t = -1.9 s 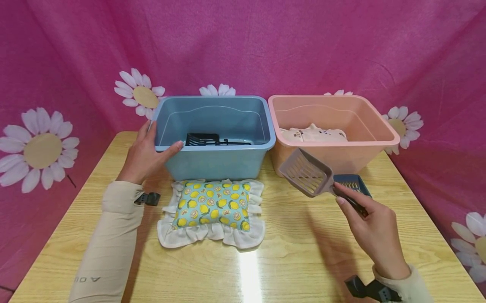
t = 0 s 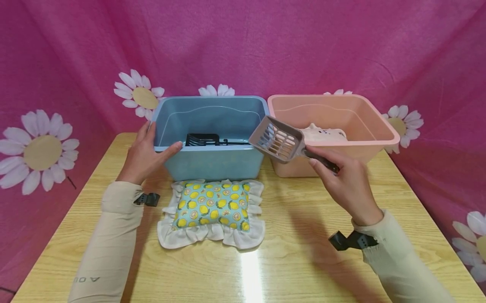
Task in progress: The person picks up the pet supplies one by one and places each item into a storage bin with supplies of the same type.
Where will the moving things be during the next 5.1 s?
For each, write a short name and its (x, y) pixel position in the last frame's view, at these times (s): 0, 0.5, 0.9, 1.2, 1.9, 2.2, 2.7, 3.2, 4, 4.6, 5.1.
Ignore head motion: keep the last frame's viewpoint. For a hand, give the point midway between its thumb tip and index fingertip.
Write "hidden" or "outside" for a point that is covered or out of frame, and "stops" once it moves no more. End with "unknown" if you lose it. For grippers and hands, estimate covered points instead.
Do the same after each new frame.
brown litter scoop: (289, 144) (284, 136) (275, 132) (270, 130) (252, 126) (245, 123) (237, 122) (227, 121) (215, 123) (211, 128) (211, 131)
right hand: (309, 153) (304, 145) (296, 141) (289, 138) (274, 132) (266, 130) (258, 128) (248, 125) (236, 126) (232, 130) (232, 132)

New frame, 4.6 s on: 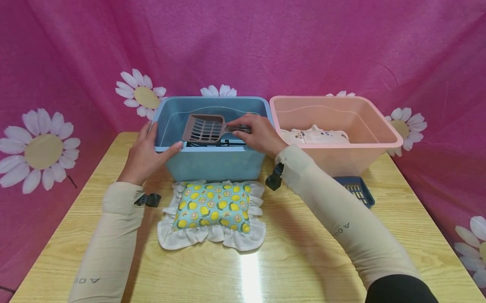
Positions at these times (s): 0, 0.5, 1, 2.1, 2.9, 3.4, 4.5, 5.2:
brown litter scoop: (213, 129) (213, 132) (213, 137) (216, 142) hidden hidden hidden hidden
right hand: (234, 131) (234, 133) (234, 136) (233, 139) (233, 139) (234, 138) (233, 136) (257, 131)

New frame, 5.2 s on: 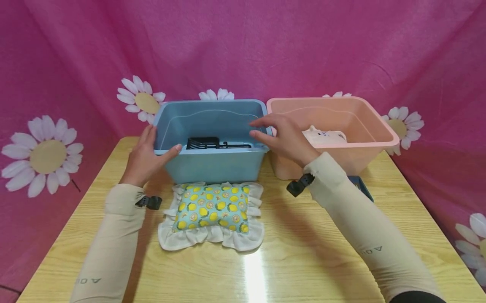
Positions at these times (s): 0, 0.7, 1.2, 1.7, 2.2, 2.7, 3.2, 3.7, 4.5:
dark blue litter scoop: (361, 188) (361, 188) (361, 188) (361, 188) (361, 188) (361, 188) (361, 188) (361, 188) (349, 198)
right hand: (253, 132) (314, 157) (348, 177) (363, 186) (369, 195) (368, 201) (367, 205) stops

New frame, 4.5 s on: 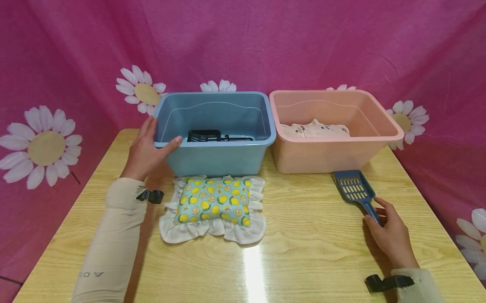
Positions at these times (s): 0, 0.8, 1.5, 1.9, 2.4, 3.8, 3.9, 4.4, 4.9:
dark blue litter scoop: (358, 194) (363, 194) (366, 194) (364, 190) (359, 188) (337, 187) (335, 186) (328, 181) (324, 176)
right hand: (367, 204) (373, 206) (375, 204) (376, 202) (373, 200) (353, 199) (351, 197) (345, 191) (343, 188)

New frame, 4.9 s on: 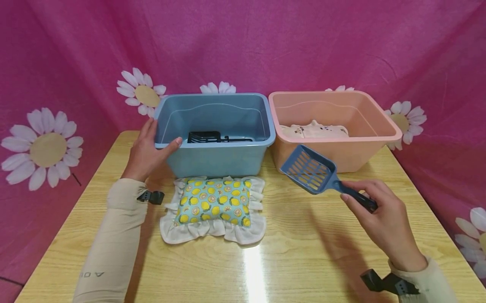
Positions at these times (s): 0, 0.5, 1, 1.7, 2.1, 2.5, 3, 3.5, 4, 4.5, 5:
dark blue litter scoop: (322, 175) (314, 167) (300, 157) (282, 148) (273, 142) (263, 137) (255, 131) (247, 125) (237, 122) (228, 121) (221, 119)
right hand: (342, 188) (336, 180) (323, 169) (304, 158) (295, 151) (286, 145) (279, 136) (271, 130) (261, 125) (251, 123) (243, 121)

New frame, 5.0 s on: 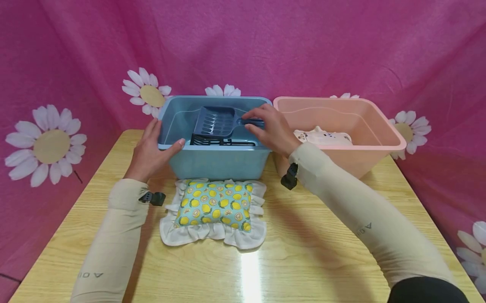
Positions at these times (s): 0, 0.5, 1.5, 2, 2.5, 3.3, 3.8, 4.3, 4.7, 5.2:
dark blue litter scoop: (226, 122) (219, 123) (214, 131) (214, 132) (214, 131) (217, 139) (223, 142) hidden hidden hidden
right hand: (247, 124) (240, 125) (235, 132) (235, 132) (236, 131) (235, 132) (234, 133) stops

